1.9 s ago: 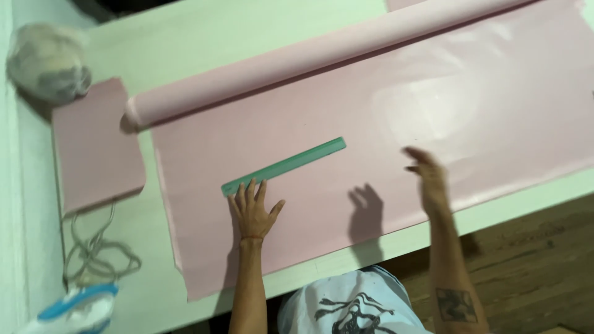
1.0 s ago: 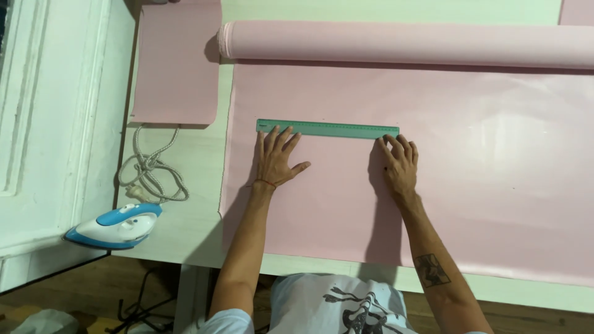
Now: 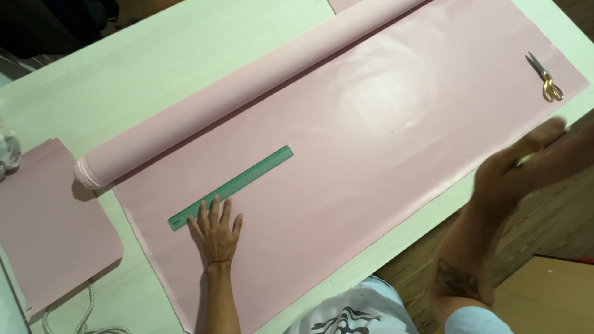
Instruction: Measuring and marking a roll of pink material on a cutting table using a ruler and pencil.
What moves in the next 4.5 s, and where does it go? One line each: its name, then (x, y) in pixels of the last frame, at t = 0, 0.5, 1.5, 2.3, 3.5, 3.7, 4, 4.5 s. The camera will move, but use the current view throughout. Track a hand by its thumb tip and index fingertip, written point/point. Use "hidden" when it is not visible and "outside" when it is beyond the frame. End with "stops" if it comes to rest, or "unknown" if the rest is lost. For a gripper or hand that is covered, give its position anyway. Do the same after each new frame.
dark pencil: hidden hidden (306, 184) (305, 184) (306, 182) (295, 167) (232, 172) (227, 176)
left hand: (242, 218)/(228, 201) (252, 221)/(226, 200) (252, 221)/(225, 199) (252, 218)/(226, 198) (253, 216)/(227, 197) (252, 216)/(226, 196) (254, 216)/(225, 198) (257, 219)/(227, 199)
right hand: (547, 135)/(587, 119) (358, 150)/(354, 130) (308, 171)/(293, 158) (304, 168)/(294, 156) (307, 165)/(296, 152) (290, 152)/(287, 148) (228, 176)/(232, 170) (227, 181)/(228, 172)

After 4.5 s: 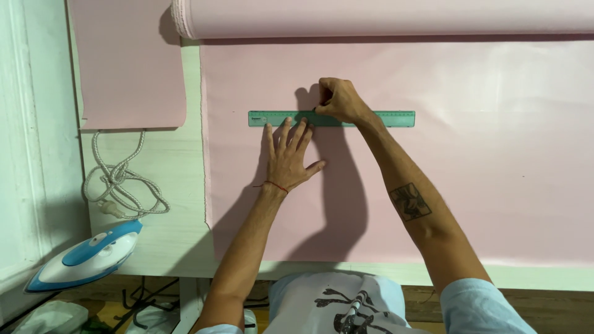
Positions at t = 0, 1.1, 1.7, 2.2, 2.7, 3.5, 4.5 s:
green plastic ruler: (331, 119) (305, 152) (292, 134) (291, 130) (290, 129) (291, 130) (289, 138)
dark pencil: (322, 105) (454, 137) (353, 151) (354, 148) (354, 148) (260, 115) (426, 117)
left hand: (326, 164)/(309, 127) (301, 188)/(285, 157) (286, 174)/(271, 141) (286, 173)/(271, 140) (286, 172)/(272, 138) (282, 174)/(265, 150) (285, 184)/(269, 147)
right hand: (319, 109)/(327, 102) (455, 141)/(449, 138) (359, 152)/(355, 140) (361, 149)/(355, 137) (362, 150)/(355, 134) (258, 119)/(255, 113) (426, 121)/(424, 118)

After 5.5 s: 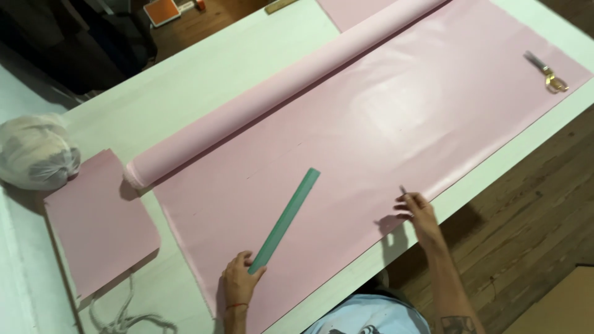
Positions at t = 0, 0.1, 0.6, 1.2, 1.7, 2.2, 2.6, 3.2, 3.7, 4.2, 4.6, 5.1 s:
green plastic ruler: (283, 222) (286, 219) (348, 171) (424, 110) (437, 90) (432, 105) (434, 104) (467, 100) (478, 100) (478, 101) (473, 102) (471, 105)
dark pencil: (406, 194) (407, 195) (474, 207) (547, 231) (560, 134) hidden hidden hidden (521, 101) (523, 97) (521, 91) (518, 95)
gold-handled scissors: (547, 72) (547, 72) (547, 72) (547, 72) (547, 72) (568, 85) (586, 76) outside outside stops
left hand: (264, 267)/(250, 254) (269, 267)/(257, 257) (346, 218)/(341, 211) (439, 157)/(422, 140) (458, 141)/(432, 113) (457, 155)/(433, 132) (450, 156)/(431, 134) (454, 144)/(449, 118) (444, 133)/(450, 116) (451, 137)/(447, 121) (457, 142)/(444, 134) (457, 144)/(445, 136)
right hand: (407, 196)/(401, 199) (409, 198)/(404, 202) (478, 207)/(472, 212) (536, 225)/(532, 231) (537, 140)/(549, 134) (541, 103)/(548, 100) (563, 94)/(570, 90) (568, 88)/(580, 83) (519, 102)/(511, 91) (521, 98)/(515, 83) (519, 94)/(514, 78) (516, 97)/(510, 82)

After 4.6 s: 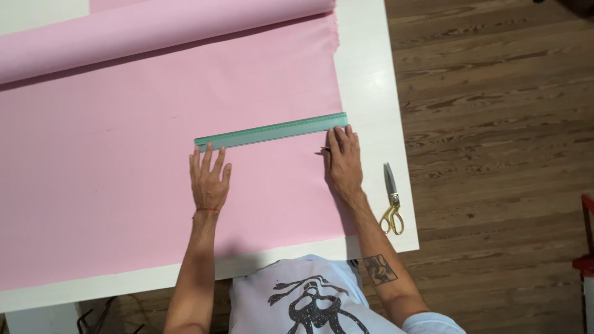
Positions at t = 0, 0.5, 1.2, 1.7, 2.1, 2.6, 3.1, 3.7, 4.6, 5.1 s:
green plastic ruler: (271, 132) (270, 134) (272, 134) (272, 136) (271, 136) (272, 138) (272, 129) (256, 134) (253, 131) (251, 135)
dark pencil: (328, 149) (325, 151) (329, 152) (327, 152) (326, 154) (328, 157) (317, 154) (218, 127) (202, 127) (213, 102)
left hand: (229, 165)/(223, 149) (228, 166)/(222, 151) (233, 165)/(226, 150) (232, 166)/(225, 151) (229, 167)/(223, 152) (231, 166)/(224, 151) (232, 159)/(222, 141) (227, 172)/(212, 151) stops
right hand: (325, 150)/(332, 129) (322, 152)/(330, 131) (327, 154)/(333, 134) (327, 155)/(333, 135) (324, 155)/(333, 135) (327, 156)/(337, 138) (319, 157)/(313, 147) (212, 128)/(217, 127) (197, 131)/(203, 127) (210, 104)/(214, 104)

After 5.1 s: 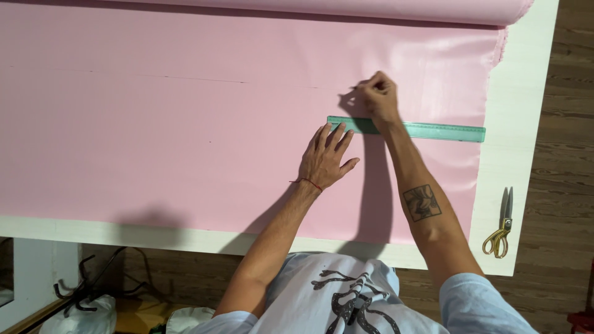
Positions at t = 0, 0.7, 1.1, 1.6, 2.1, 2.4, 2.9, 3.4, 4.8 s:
green plastic ruler: (407, 129) (404, 132) (405, 131) (403, 132) (405, 130) (405, 125) (405, 126) (406, 130) (406, 162)
dark pencil: (367, 87) (405, 88) (405, 88) (390, 93) (347, 109) (347, 106) (347, 108) (369, 95) hidden
left hand: (358, 159)/(349, 132) (358, 157)/(346, 132) (358, 159)/(345, 133) (358, 160)/(345, 135) (359, 157)/(344, 135) (359, 154)/(345, 132) (359, 154)/(345, 132) (359, 157)/(347, 131) (359, 186)/(352, 163)
right hand: (360, 88)/(369, 89) (401, 79)/(411, 88) (400, 81)/(410, 90) (382, 93)/(390, 96) (334, 112)/(345, 112) (334, 109)/(345, 108) (335, 108)/(345, 108) (364, 95)/(372, 96) (467, 197)/(459, 176)

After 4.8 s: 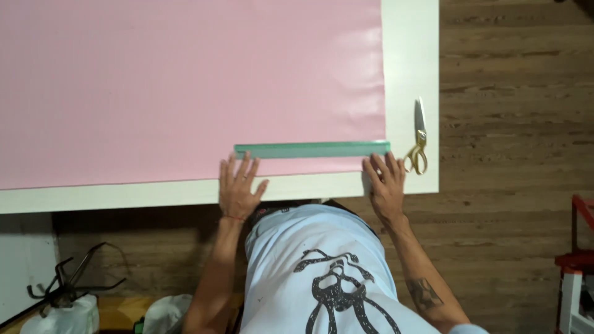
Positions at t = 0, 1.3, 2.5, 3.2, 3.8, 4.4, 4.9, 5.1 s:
dark pencil: hidden hidden (269, 143) (267, 145) (267, 141) (308, 111) stops
left hand: (268, 179)/(257, 157) (267, 176)/(258, 158) (282, 185)/(272, 166) (276, 187)/(268, 167) stops
right hand: (381, 177)/(366, 157) (382, 172)/(369, 151) (260, 148)/(267, 142) (259, 149)/(268, 145) (258, 144)/(267, 141) (300, 105)/(311, 110) stops

